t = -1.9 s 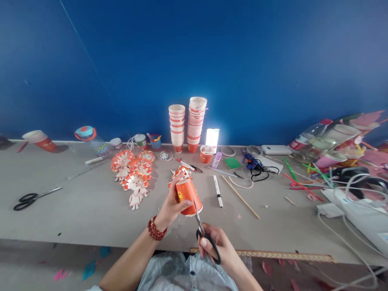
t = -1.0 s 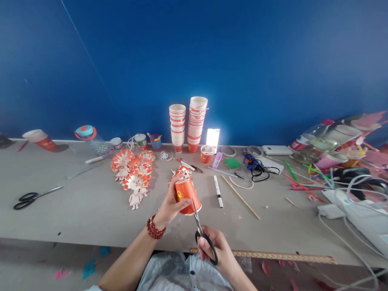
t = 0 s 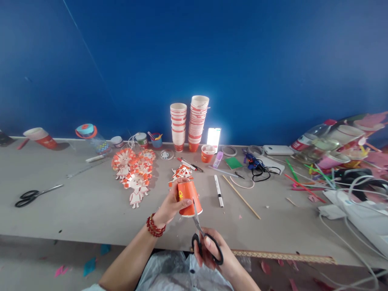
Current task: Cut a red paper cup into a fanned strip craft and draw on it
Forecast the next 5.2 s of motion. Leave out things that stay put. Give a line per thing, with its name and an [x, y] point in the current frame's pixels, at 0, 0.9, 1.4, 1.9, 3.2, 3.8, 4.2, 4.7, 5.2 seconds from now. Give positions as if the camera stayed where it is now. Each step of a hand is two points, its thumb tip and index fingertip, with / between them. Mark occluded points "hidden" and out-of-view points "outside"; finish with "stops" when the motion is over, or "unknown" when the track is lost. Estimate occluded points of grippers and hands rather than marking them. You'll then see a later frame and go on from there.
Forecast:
red paper cup: [189, 198] [189, 198] [189, 199] [189, 199] [192, 204] [193, 205] [192, 205] [184, 197] [186, 200]
black-handled scissors: [202, 234] [201, 235] [199, 236] [200, 235] [202, 232] [203, 230] [202, 230] [199, 242] [201, 240]
left hand: [191, 200]/[188, 182] [191, 202]/[187, 182] [186, 195]/[187, 183] [186, 194]/[187, 184] [190, 200]/[190, 187] [190, 202]/[190, 187] [190, 203]/[189, 187] [180, 191]/[180, 178] [184, 197]/[181, 177]
right hand: [205, 236]/[197, 252] [194, 239]/[202, 249] [196, 240]/[200, 253] [196, 239]/[199, 254] [195, 235]/[201, 246] [194, 233]/[200, 240] [193, 232]/[202, 240] [191, 250]/[204, 255] [197, 245]/[201, 259]

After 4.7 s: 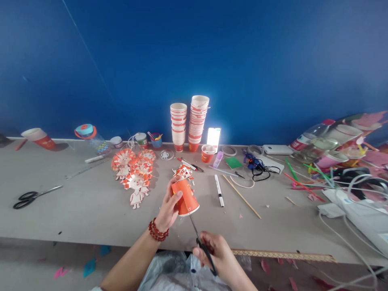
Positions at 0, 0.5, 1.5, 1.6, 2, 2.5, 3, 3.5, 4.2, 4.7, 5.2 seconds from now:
red paper cup: [186, 197] [187, 200] [187, 201] [187, 201] [187, 201] [188, 201] [188, 202] [188, 202] [190, 206] stops
black-handled scissors: [200, 242] [202, 240] [202, 239] [202, 239] [203, 239] [202, 238] [202, 239] [201, 237] [202, 232] stops
left hand: [181, 191]/[181, 178] [185, 197]/[182, 177] [185, 199]/[182, 178] [185, 199]/[182, 178] [186, 199]/[182, 178] [187, 200]/[184, 180] [187, 200]/[183, 180] [188, 202]/[185, 181] [191, 206]/[188, 187] [192, 208]/[189, 188] [191, 204]/[187, 184]
right hand: [193, 250]/[206, 255] [199, 245]/[202, 259] [199, 244]/[203, 256] [199, 244]/[203, 256] [199, 244]/[202, 253] [200, 244]/[199, 257] [198, 244]/[201, 254] [196, 241]/[201, 251] [194, 236]/[201, 245] [195, 236]/[204, 244] [194, 238]/[205, 246]

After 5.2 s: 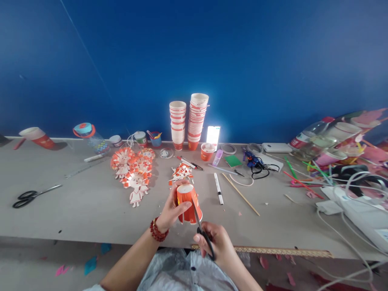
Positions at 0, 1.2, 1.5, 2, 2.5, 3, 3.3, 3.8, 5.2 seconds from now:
left hand: [190, 202]/[186, 183] [184, 198]/[180, 176] [184, 198]/[180, 177] [185, 198]/[181, 179] [186, 198]/[183, 182] [186, 199]/[183, 182] [186, 200]/[182, 183] [187, 202]/[185, 186] [191, 206]/[186, 185]
right hand: [193, 235]/[204, 243] [197, 241]/[201, 253] [196, 242]/[200, 252] [197, 243]/[202, 252] [198, 242]/[201, 254] [196, 243]/[201, 253] [195, 241]/[200, 250] [193, 239]/[200, 245] [195, 234]/[197, 242]

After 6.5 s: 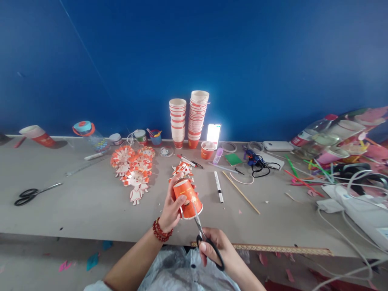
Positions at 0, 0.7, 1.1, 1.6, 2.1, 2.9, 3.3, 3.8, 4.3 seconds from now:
red paper cup: [188, 199] [188, 199] [188, 199] [188, 200] [188, 200] [191, 204] [191, 206] [192, 207] [192, 204]
left hand: [184, 195]/[180, 175] [185, 195]/[182, 177] [185, 195]/[183, 179] [186, 195]/[185, 186] [186, 195]/[184, 186] [189, 200]/[187, 190] [191, 203]/[188, 190] [192, 204]/[190, 191] [189, 199]/[187, 187]
right hand: [200, 241]/[203, 256] [199, 241]/[202, 253] [198, 241]/[203, 252] [199, 241]/[202, 252] [197, 243]/[205, 252] [196, 239]/[203, 248] [195, 238]/[203, 245] [195, 236]/[203, 243] [196, 239]/[203, 247]

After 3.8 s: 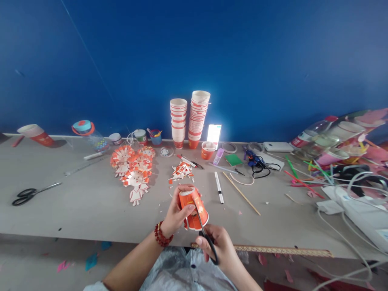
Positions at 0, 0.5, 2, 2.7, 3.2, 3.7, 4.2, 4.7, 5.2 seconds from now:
red paper cup: [193, 209] [192, 205] [189, 199] [189, 200] [189, 201] [189, 201] [190, 202] [191, 205] [192, 206]
left hand: [193, 205]/[191, 192] [190, 200]/[188, 188] [186, 195]/[183, 180] [187, 197]/[185, 187] [187, 197]/[185, 188] [186, 196]/[184, 187] [188, 198]/[185, 190] [189, 200]/[187, 190] [191, 203]/[189, 191]
right hand: [196, 238]/[204, 245] [197, 241]/[204, 248] [200, 240]/[204, 253] [200, 242]/[202, 252] [202, 244]/[204, 257] [199, 242]/[204, 253] [198, 241]/[203, 252] [196, 240]/[203, 250] [198, 237]/[201, 247]

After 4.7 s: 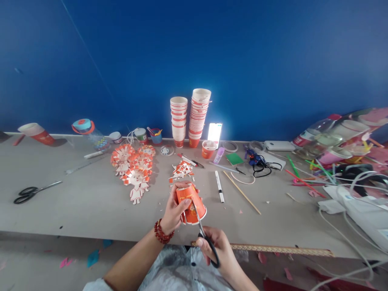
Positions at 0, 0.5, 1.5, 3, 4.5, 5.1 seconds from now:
red paper cup: [191, 204] [192, 205] [186, 197] [189, 201] [190, 202] [192, 204]
black-handled scissors: [203, 235] [203, 233] [205, 244] [205, 237] stops
left hand: [190, 199]/[187, 189] [192, 201]/[189, 190] [180, 189]/[180, 177] [186, 198]/[184, 181] [187, 198]/[186, 188] [190, 201]/[189, 190]
right hand: [196, 239]/[204, 249] [198, 236]/[201, 246] [205, 251]/[206, 263] [202, 244]/[203, 253] stops

